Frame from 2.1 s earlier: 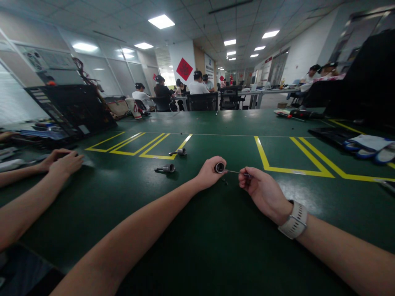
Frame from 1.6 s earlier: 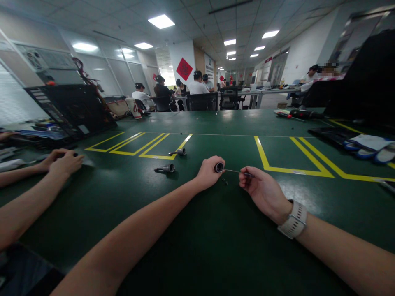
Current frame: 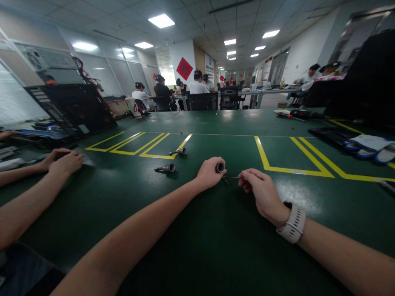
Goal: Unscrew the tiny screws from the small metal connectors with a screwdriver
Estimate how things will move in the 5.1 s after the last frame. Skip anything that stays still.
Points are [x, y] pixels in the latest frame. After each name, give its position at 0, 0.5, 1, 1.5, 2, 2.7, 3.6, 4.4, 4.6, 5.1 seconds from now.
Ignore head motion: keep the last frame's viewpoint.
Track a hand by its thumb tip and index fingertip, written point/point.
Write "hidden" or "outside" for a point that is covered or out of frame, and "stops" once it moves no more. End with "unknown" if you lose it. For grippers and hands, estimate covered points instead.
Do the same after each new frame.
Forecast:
small metal connector: [220, 167] [222, 170] [222, 169] [229, 177] [230, 179] [220, 194] [210, 209] [208, 202] [210, 204] [215, 208]
purple-handled screwdriver: [243, 178] [246, 177] [253, 173] [253, 172] [252, 172] [250, 174] [262, 214] [257, 259] [266, 271] [250, 276]
tiny ring-shaped screw: hidden hidden hidden hidden hidden hidden [226, 240] [222, 239] [222, 227] hidden
left hand: [226, 171]/[224, 168] [226, 174]/[226, 171] [224, 175]/[226, 169] [237, 184]/[230, 179] [240, 189]/[229, 182] [229, 199]/[220, 197] [219, 223]/[218, 215] [216, 216]/[218, 195] [215, 214]/[218, 194] [220, 216]/[224, 199]
right hand: [241, 172]/[238, 179] [242, 171]/[241, 176] [254, 167]/[253, 170] [253, 167]/[253, 169] [251, 167]/[251, 170] [250, 168]/[250, 171] [254, 193]/[261, 212] [238, 246]/[244, 267] [246, 260]/[245, 278] [235, 262]/[228, 266]

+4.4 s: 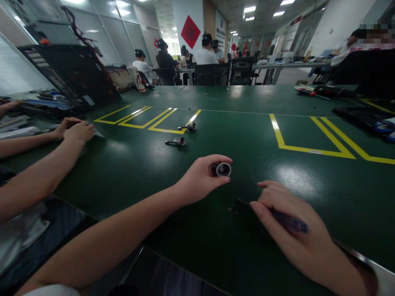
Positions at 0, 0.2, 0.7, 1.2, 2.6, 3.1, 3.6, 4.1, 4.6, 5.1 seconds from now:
small metal connector: [222, 169] [223, 172] [229, 176] stops
purple-handled screwdriver: [276, 216] [287, 226] [269, 229] [266, 231] [284, 213] [285, 234] [266, 220] [266, 217] stops
tiny ring-shaped screw: [238, 201] [238, 190] hidden hidden hidden hidden hidden hidden hidden hidden
left hand: [231, 182]/[233, 164] [229, 181]/[233, 163] [234, 183]/[238, 169] [230, 180]/[236, 171] [232, 184]/[237, 168] [233, 184]/[237, 167] [232, 186]/[240, 170] [229, 183]/[237, 168] [230, 181]/[237, 167] [230, 181]/[237, 170]
right hand: [257, 205]/[262, 223] [265, 216]/[264, 230] [252, 218]/[246, 221] [249, 220]/[243, 223] [266, 203]/[278, 228] [266, 226]/[263, 236] [256, 212]/[252, 221] [255, 212]/[250, 219] [254, 209]/[249, 217] [252, 212]/[249, 219]

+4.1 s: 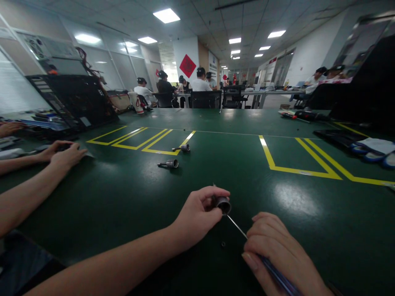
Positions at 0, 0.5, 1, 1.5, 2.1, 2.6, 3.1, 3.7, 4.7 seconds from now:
small metal connector: [223, 205] [223, 204] [223, 207] [224, 209] [223, 209] [223, 204] [224, 205] [227, 207] [227, 213]
purple-handled screwdriver: [262, 259] [262, 257] [259, 259] [262, 262] [263, 262] [288, 263] [281, 263] [272, 263] [268, 269]
tiny ring-shaped screw: [223, 244] [223, 244] [223, 244] [223, 244] [223, 244] [223, 244] [232, 245] hidden hidden
left hand: [223, 213]/[231, 195] [224, 212]/[231, 195] [224, 211]/[231, 198] [227, 213]/[233, 199] [226, 210]/[235, 200] [226, 209]/[232, 193] [226, 211]/[231, 194] [230, 211]/[231, 197] [229, 212]/[233, 206]
right hand: [250, 251]/[246, 263] [249, 248]/[244, 259] [247, 253]/[244, 262] [249, 256]/[245, 266] [250, 259]/[247, 268] [268, 252]/[277, 283] [256, 250]/[264, 277] [253, 256]/[249, 260] [253, 261]/[246, 266]

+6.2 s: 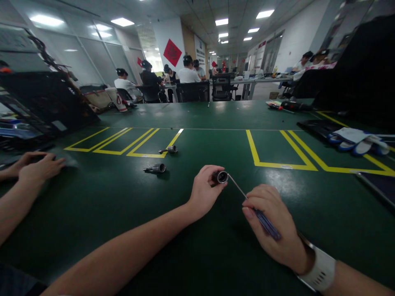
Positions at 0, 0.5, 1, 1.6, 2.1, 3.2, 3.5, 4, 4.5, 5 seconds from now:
purple-handled screwdriver: [257, 213] [257, 210] [258, 173] [246, 186] [243, 178] [246, 178] [248, 179] [248, 181] [253, 178] [241, 191]
left hand: [226, 185]/[225, 171] [227, 186]/[226, 173] [224, 178]/[221, 167] [225, 178]/[220, 177] [222, 178]/[219, 178] [223, 181]/[220, 181] [222, 181]/[220, 180] [224, 184]/[223, 183] stops
right hand: [248, 212]/[243, 210] [246, 209]/[240, 207] [243, 163]/[241, 174] [232, 179]/[231, 186] [232, 173]/[232, 179] [236, 172]/[241, 179] [235, 174]/[241, 181] [233, 177]/[237, 185] [240, 171]/[246, 181] [227, 187]/[230, 193]

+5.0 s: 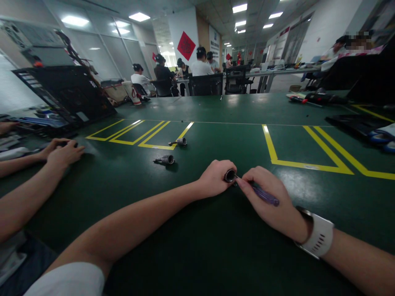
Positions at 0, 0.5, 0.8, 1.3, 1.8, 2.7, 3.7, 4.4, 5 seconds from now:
purple-handled screwdriver: [257, 190] [262, 174] [263, 179] [264, 179] [264, 175] [256, 186] [260, 173] stops
right hand: [240, 183]/[243, 190] [249, 166]/[254, 177] [245, 173]/[249, 183] [246, 170]/[250, 178] [250, 166]/[258, 177] [240, 181]/[241, 187] [247, 167]/[251, 177] [245, 165]/[251, 175] [248, 164]/[257, 175]

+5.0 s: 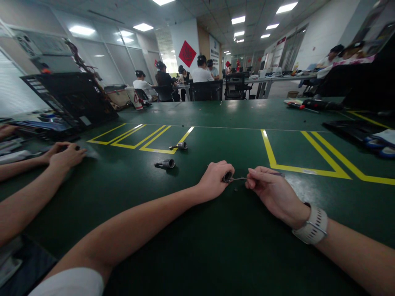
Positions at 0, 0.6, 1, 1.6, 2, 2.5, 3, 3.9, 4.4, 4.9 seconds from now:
small metal connector: [227, 177] [222, 169] [230, 187] [249, 267] [194, 181] [216, 201] [214, 199] [217, 209] stops
purple-handled screwdriver: [260, 177] [262, 174] [241, 218] [267, 254] [253, 180] [253, 196] [256, 224] [251, 258] [250, 258] [256, 252]
left hand: [231, 179]/[231, 178] [231, 171]/[226, 169] [250, 197]/[232, 185] outside/[265, 256] [211, 179]/[208, 176] [221, 212]/[223, 188] [219, 209]/[220, 187] [221, 210]/[225, 202] [220, 212]/[226, 202] [222, 212]/[227, 200]
right hand: [248, 169]/[257, 180] [248, 168]/[246, 168] [232, 215]/[223, 224] [226, 250]/[222, 244] [240, 180]/[232, 187] [237, 188]/[240, 210] [237, 217]/[241, 234] [229, 239]/[226, 246] [227, 237]/[226, 247] [232, 235]/[228, 245]

